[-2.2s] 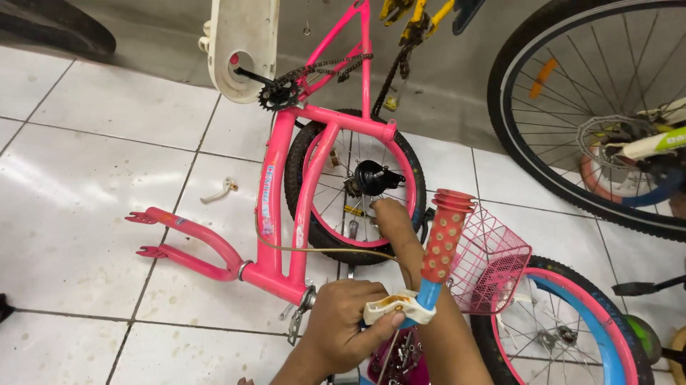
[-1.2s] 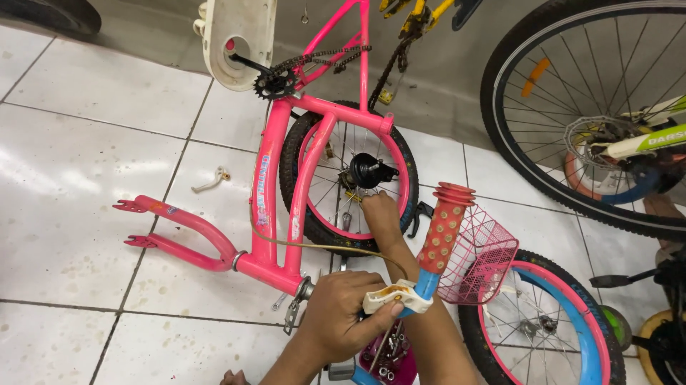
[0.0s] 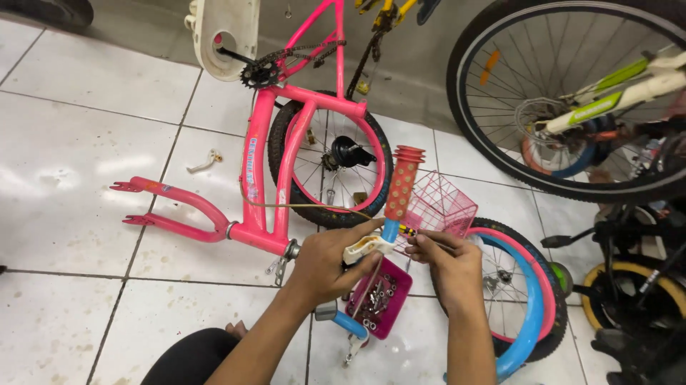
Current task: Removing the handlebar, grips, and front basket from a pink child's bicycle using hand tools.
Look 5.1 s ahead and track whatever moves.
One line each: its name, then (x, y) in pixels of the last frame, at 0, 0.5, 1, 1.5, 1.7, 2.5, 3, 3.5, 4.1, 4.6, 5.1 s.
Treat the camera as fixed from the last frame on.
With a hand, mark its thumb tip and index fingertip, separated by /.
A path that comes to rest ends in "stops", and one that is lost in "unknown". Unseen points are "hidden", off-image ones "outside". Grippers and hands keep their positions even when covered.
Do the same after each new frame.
yellow-handled screwdriver: (413, 233) (409, 309) (434, 316) (431, 344) (404, 358) (363, 311) (400, 367) (378, 325) (381, 371) (372, 333) (356, 323)
blue handlebar with red grip: (390, 229) (379, 237) (388, 236) (384, 235) (383, 237) (379, 237) (378, 239) (376, 240) (376, 242) (375, 245) (378, 240)
white brake lever bracket: (368, 248) (364, 267) (377, 269) (377, 268) (375, 268) (369, 264) (372, 271) (373, 275) (368, 277) (368, 282) (364, 282)
left hand: (377, 256)/(380, 219) (372, 266)/(365, 231) (364, 286)/(377, 238) (373, 287)/(373, 236) (371, 288)/(371, 235) (369, 281)/(365, 242) (367, 265)/(365, 243) (374, 272)/(362, 242) (367, 270)/(363, 245) (372, 276)/(363, 245) (377, 265)/(367, 241)
right hand: (417, 241)/(419, 234) (437, 297)/(421, 296) (427, 336)/(429, 303) (419, 352)/(413, 314) (397, 368)/(392, 327) (358, 361)/(368, 323) (388, 367)/(384, 340) (374, 368)/(385, 331) (373, 364)/(374, 341) (374, 377)/(380, 341) (345, 363)/(356, 338)

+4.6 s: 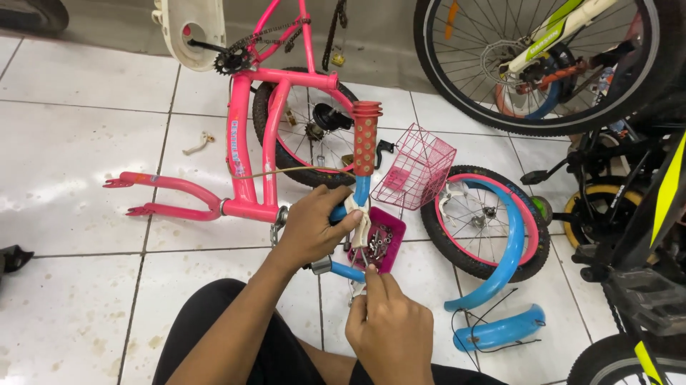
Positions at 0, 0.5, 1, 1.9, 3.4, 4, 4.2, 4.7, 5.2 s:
yellow-handled screwdriver: (366, 261) (351, 255) (350, 256) (381, 289) (379, 317) (343, 269) (356, 266) (355, 302) (351, 273)
left hand: (362, 213)/(351, 191) (365, 206)/(356, 191) (361, 182)/(349, 212) (359, 183)/(344, 212) (357, 177)/(343, 212) (352, 178)/(344, 214) (348, 189)/(342, 216) (354, 189)/(356, 218) (369, 202)/(354, 217)
right hand: (370, 298)/(373, 268) (345, 289)/(352, 268) (352, 285)/(353, 272) (371, 287)/(365, 279) (368, 308)/(359, 298) (341, 305)/(338, 290) (352, 299)/(350, 287) (352, 314)/(344, 299) (345, 313)/(342, 289)

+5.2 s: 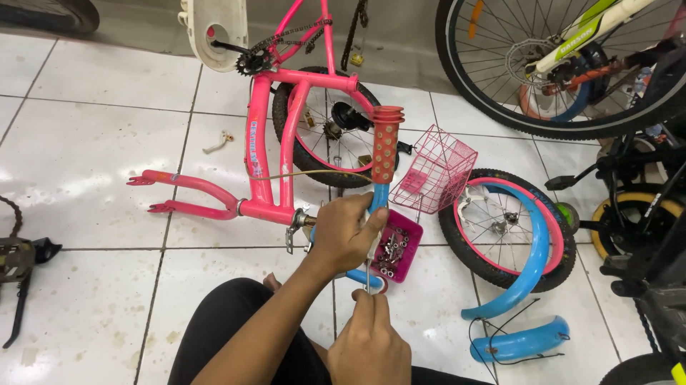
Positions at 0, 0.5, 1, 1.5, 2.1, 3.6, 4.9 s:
yellow-handled screwdriver: (368, 282) (366, 282) (384, 316) (404, 321) (395, 293) (398, 293) (417, 280)
left hand: (388, 212)/(372, 226) (375, 195)/(359, 233) (383, 203)/(369, 231) (375, 197)/(366, 224) (369, 213)/(375, 219) (364, 252)/(378, 206) (358, 273)/(377, 213)
right hand: (362, 324)/(358, 299) (366, 312)/(361, 296) (375, 312)/(369, 302) (396, 319)/(387, 310) (383, 286)/(378, 278) (390, 291)/(381, 284) (411, 283)/(398, 279)

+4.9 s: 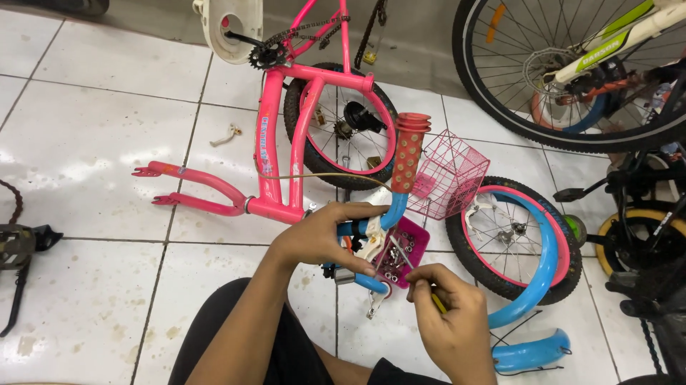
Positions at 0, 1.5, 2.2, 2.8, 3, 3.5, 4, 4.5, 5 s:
yellow-handled screwdriver: (426, 287) (397, 261) (405, 239) (401, 258) (401, 252) (422, 254) (413, 266) (400, 275) (418, 263)
white brake lever bracket: (373, 240) (366, 239) (366, 243) (363, 249) stops
left hand: (366, 277)/(387, 216) (361, 273)/(385, 224) (362, 280)/(384, 226) (361, 287)/(385, 228) stops
right hand: (420, 289)/(406, 285) (411, 276)/(399, 271) (413, 261)/(404, 255) (423, 275)/(407, 276) (422, 263)/(407, 269) (423, 250)/(411, 256) (419, 261)/(408, 259) (403, 267)/(399, 266) (420, 259)/(407, 263)

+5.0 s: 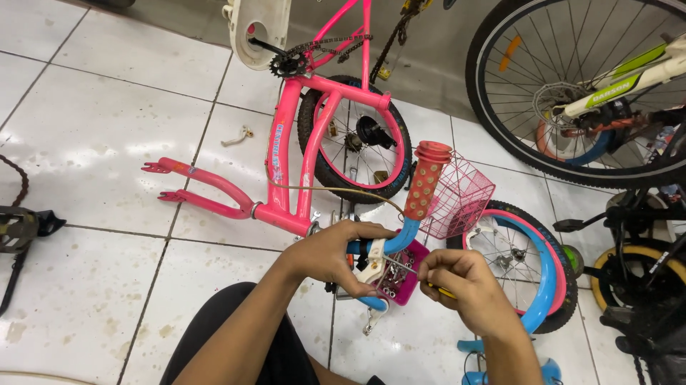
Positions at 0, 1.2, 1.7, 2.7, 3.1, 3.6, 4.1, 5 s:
yellow-handled screwdriver: (429, 282) (420, 293) (424, 284) (427, 290) (427, 286) (423, 289) (417, 270) (415, 262)
white brake lever bracket: (373, 263) (376, 263) (375, 264) (378, 260) (379, 257) (378, 252) stops
left hand: (368, 300)/(397, 245) (373, 302)/(398, 241) (372, 299)/(397, 243) (378, 297)/(395, 241) (382, 285)/(393, 236) (379, 286)/(385, 239) (371, 272)/(384, 229) (372, 269)/(381, 227)
right hand: (431, 278)/(418, 280) (426, 292)/(415, 288) (429, 281)/(417, 280) (427, 283)/(417, 281) (428, 281)/(416, 280) (425, 284)/(413, 282) (388, 269)/(406, 268) (376, 267)/(404, 266)

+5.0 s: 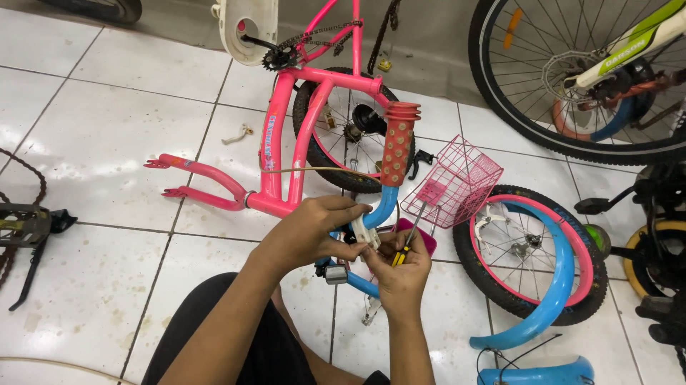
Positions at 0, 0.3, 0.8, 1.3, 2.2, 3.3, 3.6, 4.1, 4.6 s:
yellow-handled screwdriver: (406, 245) (398, 244) (390, 249) (390, 250) (413, 261) (380, 233) (377, 226) (372, 213) (367, 200)
blue handlebar with red grip: (387, 202) (386, 205) (383, 209) (383, 208) (395, 203) (392, 223) (386, 227) (399, 211) (398, 209)
white brake lever bracket: (366, 232) (363, 235) (360, 239) (361, 238) (363, 242) (377, 248) stops
left hand: (359, 253)/(367, 209) (356, 254)/(364, 214) (351, 259)/(355, 220) (352, 257)/(359, 219) (357, 274)/(372, 203) (390, 272)/(371, 280) (389, 272)/(384, 279) (387, 271)/(394, 272) (381, 260)/(389, 274)
right hand: (367, 252)/(395, 249) (361, 255)/(377, 227) (360, 261)/(365, 237) (357, 258)/(366, 240) (414, 281)/(408, 264) (400, 229)/(406, 229) (393, 226)/(390, 224) (367, 237)/(364, 233) (352, 208)/(362, 205)

